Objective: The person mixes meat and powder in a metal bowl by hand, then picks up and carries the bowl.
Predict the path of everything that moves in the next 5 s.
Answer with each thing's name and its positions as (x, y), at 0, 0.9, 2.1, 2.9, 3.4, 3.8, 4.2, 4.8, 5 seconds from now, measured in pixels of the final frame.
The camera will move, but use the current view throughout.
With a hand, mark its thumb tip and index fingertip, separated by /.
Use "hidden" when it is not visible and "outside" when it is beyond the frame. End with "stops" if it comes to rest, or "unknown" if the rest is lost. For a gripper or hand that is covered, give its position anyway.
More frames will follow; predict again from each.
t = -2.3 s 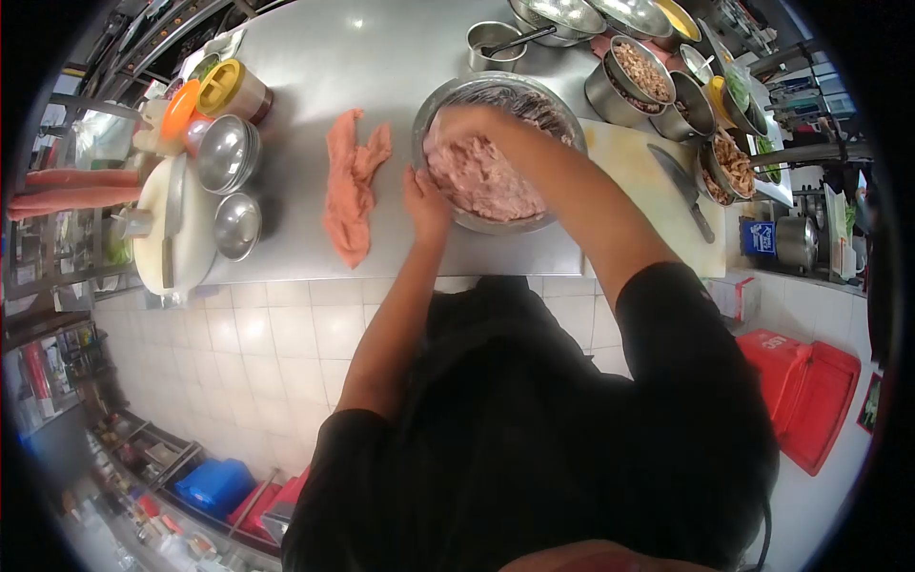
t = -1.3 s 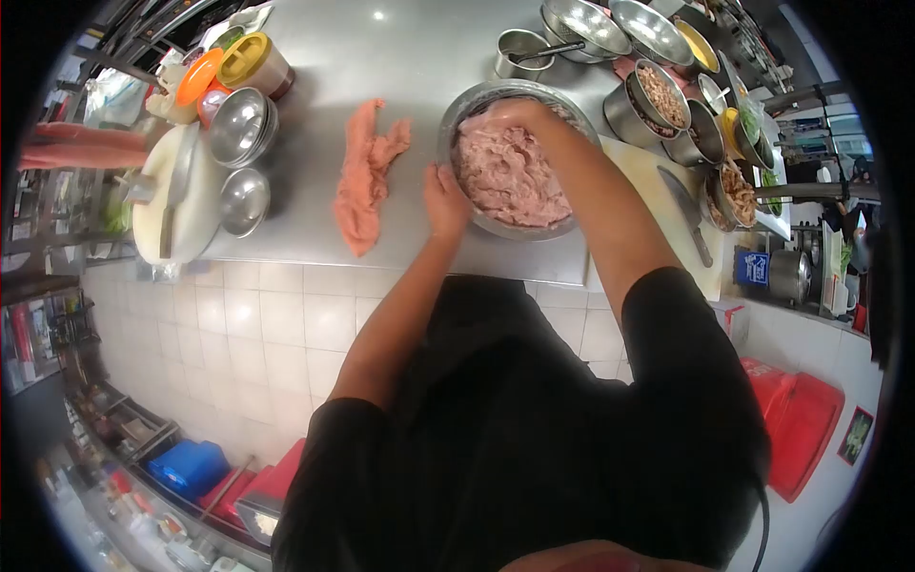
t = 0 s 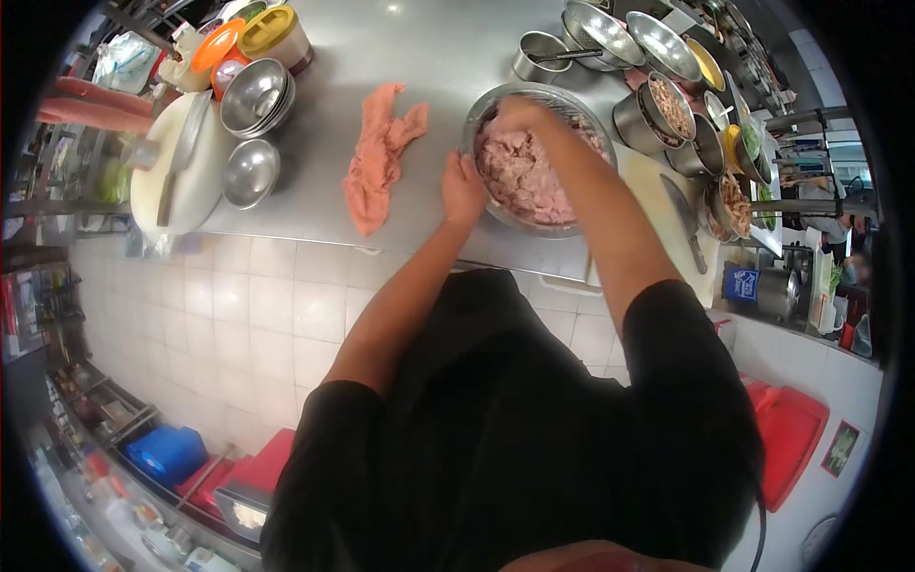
raw pink meat mixture: (529, 172) (553, 170) (540, 159) (541, 163) (538, 167) (534, 167) (541, 172) (548, 169) (552, 162)
right hand: (495, 133)/(504, 122) (579, 191)/(583, 171) (571, 152)/(568, 138) (534, 205)/(533, 197) (538, 109)/(535, 120) (515, 178)/(518, 162) (560, 165)/(547, 157) (521, 182)/(517, 172) (559, 181)/(562, 180)

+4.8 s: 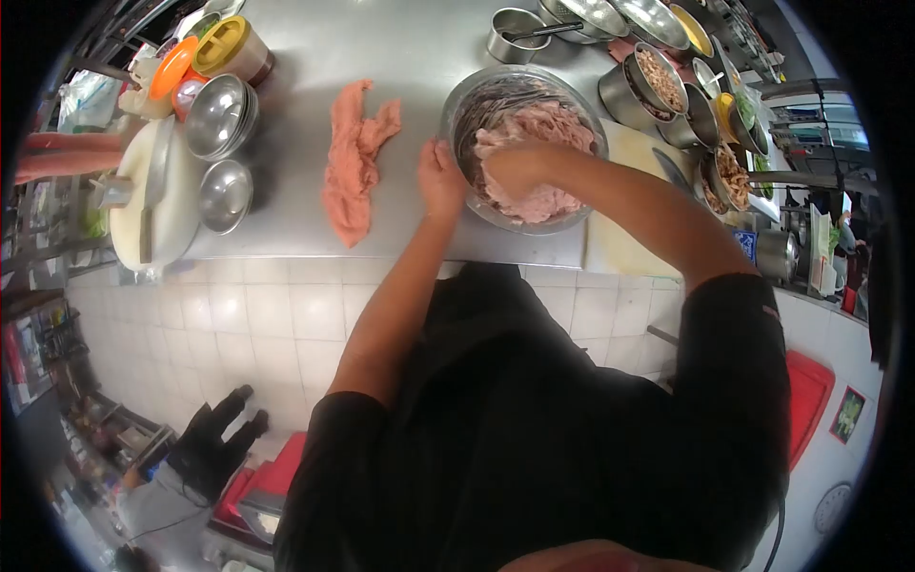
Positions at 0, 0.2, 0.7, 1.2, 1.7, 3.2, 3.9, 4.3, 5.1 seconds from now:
raw pink meat mixture: (533, 160) (537, 150) (534, 145) (523, 149) (508, 140) (536, 162) (536, 176) (539, 163) (531, 153)
left hand: (442, 143)/(439, 138) (449, 144)/(446, 142) (465, 185)/(464, 181) (452, 140)/(445, 131) (440, 146)/(437, 139) (450, 145)/(444, 137) (450, 144)/(445, 137) (449, 145)/(445, 136) (454, 174)/(444, 166)
right hand: (505, 178)/(500, 166) (547, 171)/(550, 168) (509, 195)/(511, 186) (569, 124)/(568, 126) (497, 164)/(504, 146) (553, 159)/(550, 143) (515, 189)/(509, 177) (566, 187)/(564, 179) (516, 208)/(514, 204)

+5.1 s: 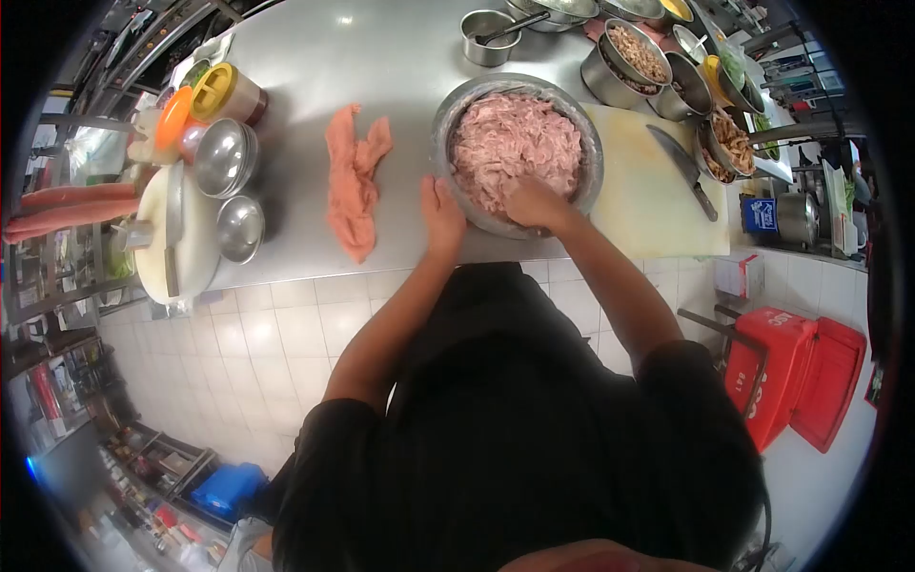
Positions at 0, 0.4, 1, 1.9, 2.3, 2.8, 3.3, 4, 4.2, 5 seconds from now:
raw pink meat mixture: (516, 150) (512, 151) (491, 148) (505, 159) (522, 148) (514, 154) (537, 166) (516, 140) (514, 143) (496, 130)
left hand: (442, 183)/(433, 176) (430, 169)/(429, 161) (429, 153)/(429, 148) (431, 151)/(427, 146) (437, 150)/(433, 142) (437, 148)/(431, 143) (437, 152)/(432, 145) (452, 194)/(462, 197) (430, 175)/(434, 173) (429, 154)/(425, 151)
right hand: (509, 206)/(508, 203) (552, 167)/(550, 151) (479, 168)/(483, 147) (458, 149)/(455, 143) (522, 180)/(522, 170) (483, 110)/(486, 111) (524, 177)/(527, 167) (508, 187)/(509, 181) (522, 181)/(526, 163) (468, 175)/(470, 152)

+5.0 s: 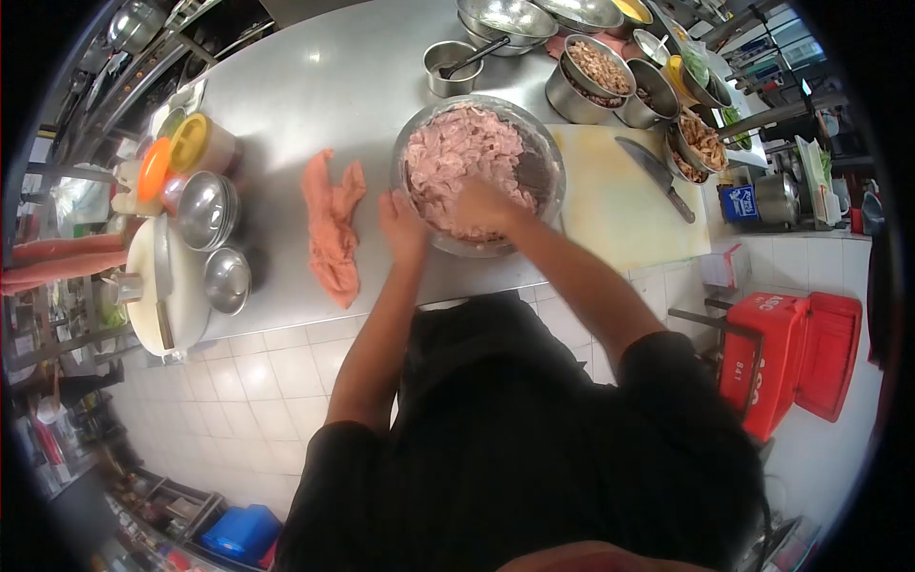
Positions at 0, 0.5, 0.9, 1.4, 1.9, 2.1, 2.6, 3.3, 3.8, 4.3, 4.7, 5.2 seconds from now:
large metal mixing bowl: (479, 176) (475, 170) (474, 174) (476, 176) (474, 176) (475, 176) (478, 174) (488, 175) (491, 176) (499, 182) (512, 276) (615, 401)
raw pink meat mixture: (465, 166) (468, 171) (455, 182) (474, 180) (483, 198) (486, 182) (483, 179) (492, 183) (506, 176) (500, 185) (508, 278) (613, 403)
left hand: (402, 197)/(398, 194) (403, 200)/(392, 193) (401, 199)/(399, 196) (397, 191)/(391, 186) (396, 196)/(390, 191) (398, 195)/(393, 190) (402, 189)/(398, 183) (407, 196)/(405, 191) (411, 198)/(399, 191) (410, 191)/(404, 185) (427, 251)/(432, 243) (584, 351)/(583, 340)
right hand: (442, 214)/(442, 190) (481, 116)/(468, 121) (450, 207)/(449, 180) (467, 126)/(470, 135) (451, 204)/(444, 192) (505, 189)/(489, 183) (473, 116)/(469, 132) (511, 216)/(495, 204) (533, 196)/(522, 192) (571, 171)/(570, 175) (578, 295)/(573, 300) (637, 443)/(636, 434)

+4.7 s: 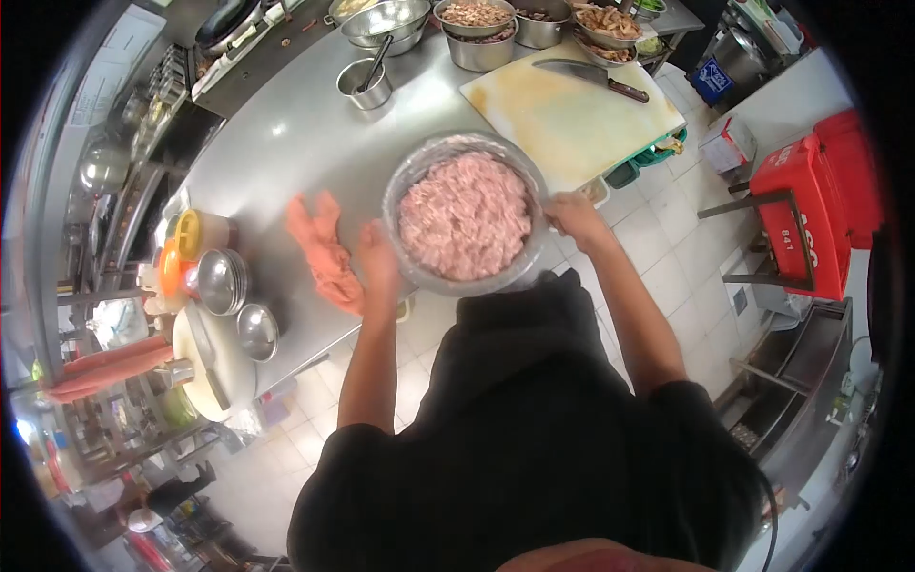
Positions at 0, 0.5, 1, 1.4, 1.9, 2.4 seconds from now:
large metal mixing bowl: (466, 213) (650, 303) (748, 376) (781, 399) (794, 439) (798, 446)
raw pink meat mixture: (463, 216) (650, 306) (746, 378) (781, 399) (794, 439) (799, 445)
left hand: (372, 219)/(380, 214) (586, 260)/(584, 252) (747, 319)/(744, 321) (794, 345)/(790, 349) (816, 403)/(811, 402) (819, 417)/(814, 419)
right hand: (548, 207)/(547, 214) (698, 342)/(694, 334) (751, 420)/(746, 417) (769, 446)/(767, 444) (774, 476)/(773, 475) (779, 478)/(779, 477)

